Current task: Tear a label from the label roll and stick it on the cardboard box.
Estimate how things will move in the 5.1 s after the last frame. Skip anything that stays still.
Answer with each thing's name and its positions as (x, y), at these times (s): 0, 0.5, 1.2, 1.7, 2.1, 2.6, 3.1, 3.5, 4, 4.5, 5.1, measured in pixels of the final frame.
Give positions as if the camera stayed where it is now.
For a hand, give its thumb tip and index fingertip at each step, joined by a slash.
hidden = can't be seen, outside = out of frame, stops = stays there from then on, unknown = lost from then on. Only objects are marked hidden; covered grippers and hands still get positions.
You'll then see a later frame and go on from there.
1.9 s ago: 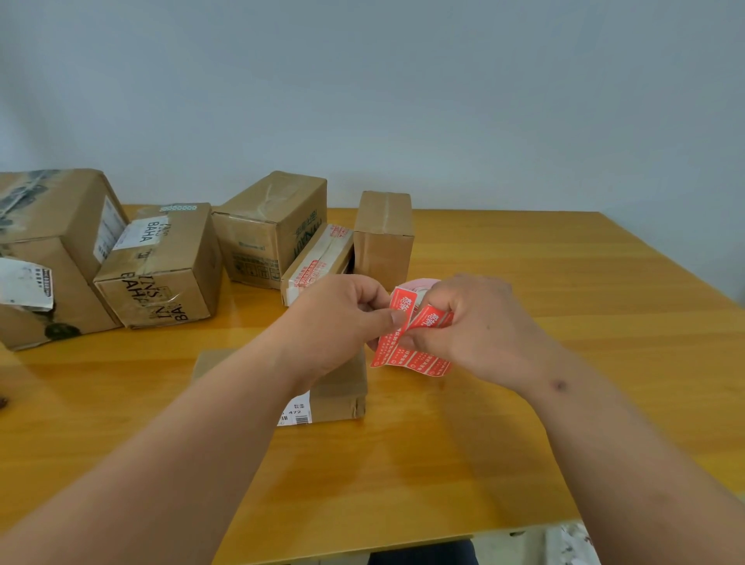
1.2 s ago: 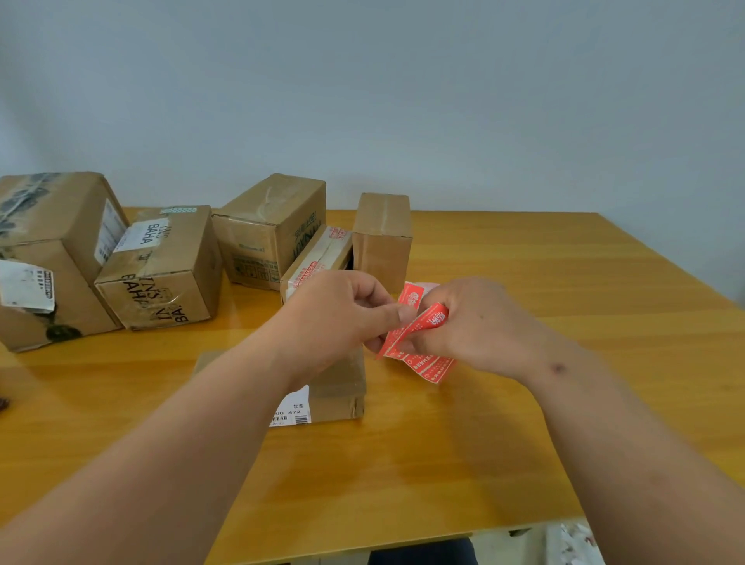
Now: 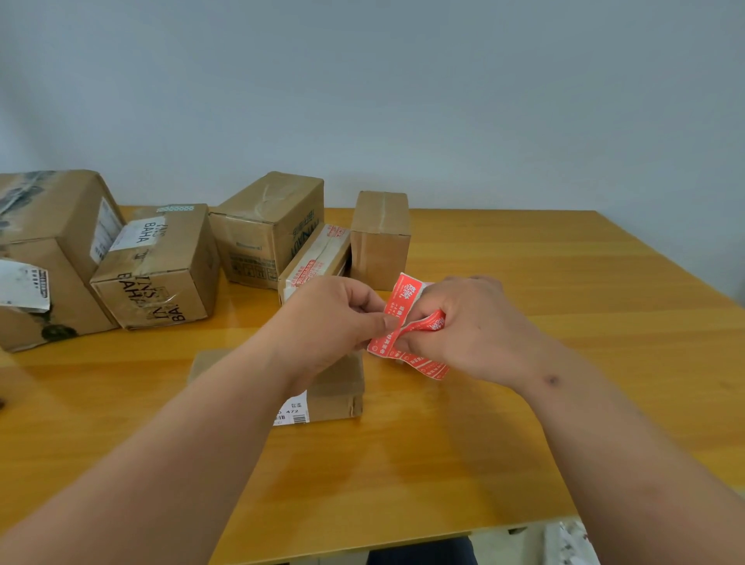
red label: (396, 312) (394, 302) (376, 288) (370, 285) (359, 283) (334, 299) (334, 337) (352, 327) (289, 311) (326, 300) (342, 319)
white backing paper strip: hidden hidden hidden hidden hidden hidden hidden hidden (357, 346) (395, 383) (368, 440)
left hand: (399, 319)/(397, 327) (395, 308)/(394, 314) (376, 291)/(377, 296) (376, 290)/(375, 287) (366, 289)/(359, 288) (341, 299)/(324, 291) (331, 339)/(339, 346) (342, 348)/(345, 355) (243, 291)/(259, 304) (269, 287)/(274, 307) (293, 326)/(307, 301)
right hand: (381, 336)/(396, 340) (382, 331)/(398, 335) (394, 332)/(407, 335) (402, 285)/(417, 252) (369, 325)/(370, 338) (344, 338)/(338, 355) (336, 338)/(326, 355) (343, 352)/(335, 369) (405, 360)/(414, 379) (394, 350)/(411, 360) (361, 325)/(351, 303)

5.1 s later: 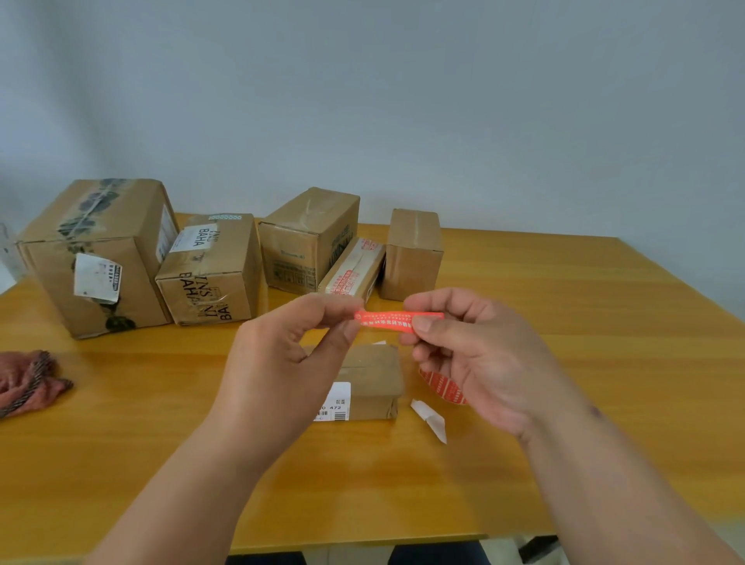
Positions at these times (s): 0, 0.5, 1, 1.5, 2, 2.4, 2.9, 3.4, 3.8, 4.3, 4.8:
red label: (396, 320) (367, 334) (332, 334) (319, 347) (321, 357) (322, 365) stops
left hand: (353, 324)/(368, 302) (358, 328)/(365, 324) (317, 316)/(323, 320) (299, 333)/(312, 315) (298, 338)/(298, 347) (295, 343)/(300, 347) (300, 347)/(301, 345) (303, 347)/(299, 343) (303, 351)/(271, 343) (298, 354)/(278, 341) (302, 339)/(278, 332)
right hand: (411, 327)/(402, 307) (381, 329)/(379, 324) (345, 327)/(342, 331) (345, 328)/(329, 326) (336, 341)/(337, 340) (331, 355)/(334, 324) (338, 352)/(335, 327) (339, 349)/(341, 328) (349, 349)/(341, 330) (337, 354)/(340, 321) (346, 333)/(352, 314)

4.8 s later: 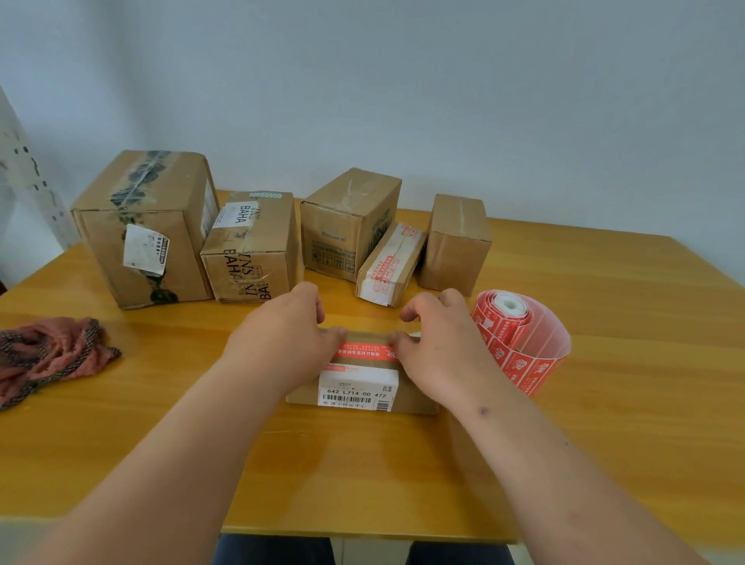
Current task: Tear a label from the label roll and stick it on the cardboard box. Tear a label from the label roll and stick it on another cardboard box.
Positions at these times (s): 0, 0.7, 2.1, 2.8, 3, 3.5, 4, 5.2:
roll of red labels: (519, 338) (519, 338) (519, 338) (519, 338) (519, 338) (519, 338) (519, 338) (506, 346)
red label: (365, 352) (371, 351) (481, 206) (508, 260) hidden hidden hidden (538, 263)
slim cardboard box with barcode sticker: (362, 374) (359, 370) (494, 212) (527, 247) (538, 263) stops
plain taped cardboard box: (455, 243) (455, 243) (455, 243) (455, 243) (470, 227) (500, 173) (437, 225) (381, 345)
left hand: (345, 324)/(323, 316) (348, 327)/(329, 315) (434, 221)/(435, 178) (459, 233)/(441, 210) (459, 226)/(441, 211) (469, 173)/(470, 146) (398, 197)/(412, 154) (471, 312)/(465, 265)
right hand: (391, 321)/(397, 302) (370, 381)/(373, 325) (455, 218)/(477, 206) (519, 237)/(536, 244) (483, 228)/(488, 237) (497, 171)/(519, 164) (441, 218)/(489, 183) (533, 353)/(531, 354)

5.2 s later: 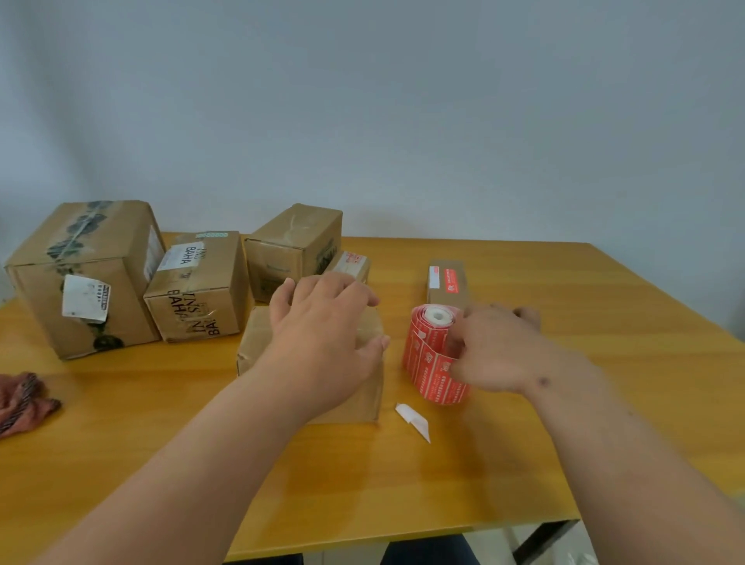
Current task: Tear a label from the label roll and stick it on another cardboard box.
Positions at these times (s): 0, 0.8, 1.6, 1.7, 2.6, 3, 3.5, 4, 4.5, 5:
red label: hidden hidden hidden hidden hidden hidden (406, 344) (410, 332) (409, 332) (417, 323)
left hand: (391, 325)/(385, 284) (412, 324)/(413, 330) (420, 304)/(417, 331) (423, 303)/(418, 330) (423, 311)/(417, 332) (424, 310)/(419, 332) (425, 299)/(417, 325) (432, 309)/(425, 321) (423, 307)/(415, 324) (438, 308)/(426, 321)
right hand: (457, 356)/(456, 358) (432, 342)/(438, 354) (425, 322)/(431, 331) (423, 321)/(433, 332) (422, 323)/(430, 332) (425, 321)/(435, 330) (417, 327)/(429, 325) (420, 322)/(435, 323) (413, 332)/(432, 337) (412, 338)/(426, 334)

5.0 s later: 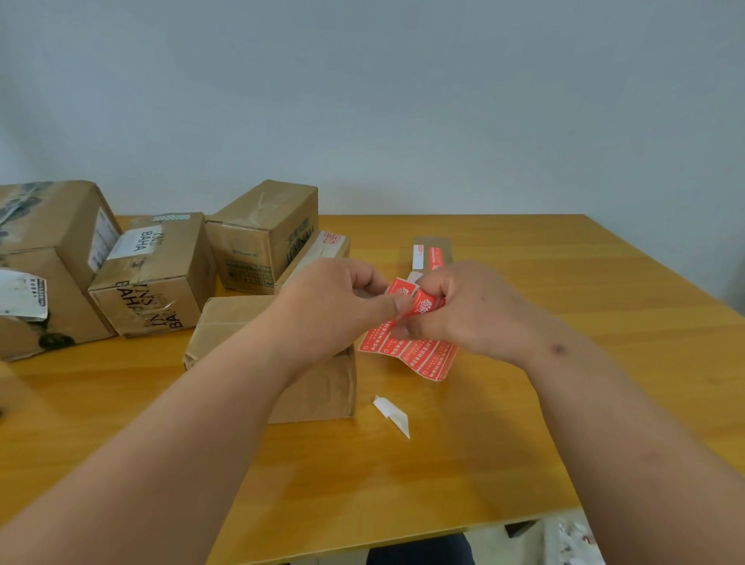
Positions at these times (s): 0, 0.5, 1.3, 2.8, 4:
roll of red labels: (423, 346) (417, 339) (422, 340) (417, 330) (417, 319)
red label: (390, 312) (382, 304) (389, 297) (363, 267) (318, 284)
left hand: (413, 295)/(400, 310) (395, 291)/(387, 305) (395, 298)/(389, 309) (371, 264)/(369, 265) (329, 280)/(306, 276)
right hand: (385, 329)/(403, 323) (379, 322)/(405, 321) (382, 316)/(402, 322) (374, 320)/(394, 268) (330, 329)/(311, 344)

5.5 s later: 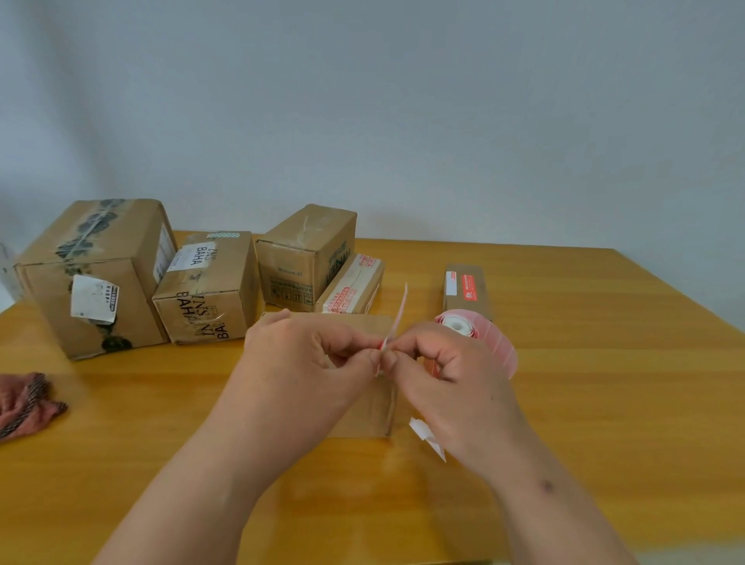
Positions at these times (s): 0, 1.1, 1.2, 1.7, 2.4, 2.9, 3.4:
red label: (393, 326) (378, 334) (364, 343) (347, 323) (383, 343) (368, 344) (386, 372)
white backing paper strip: hidden (374, 378) (383, 373) (435, 354) (410, 420) stops
left hand: (393, 351)/(410, 357) (347, 355)/(350, 379) (339, 350)/(344, 372) (309, 329)/(317, 355) (346, 352)/(360, 368) (323, 289)/(356, 322) (350, 335)/(353, 305)
right hand: (380, 354)/(374, 371) (388, 374)/(388, 371) (401, 375)/(403, 387) (461, 361)/(464, 384) (392, 355)/(392, 321) (397, 347)/(387, 328) (405, 413)/(376, 336)

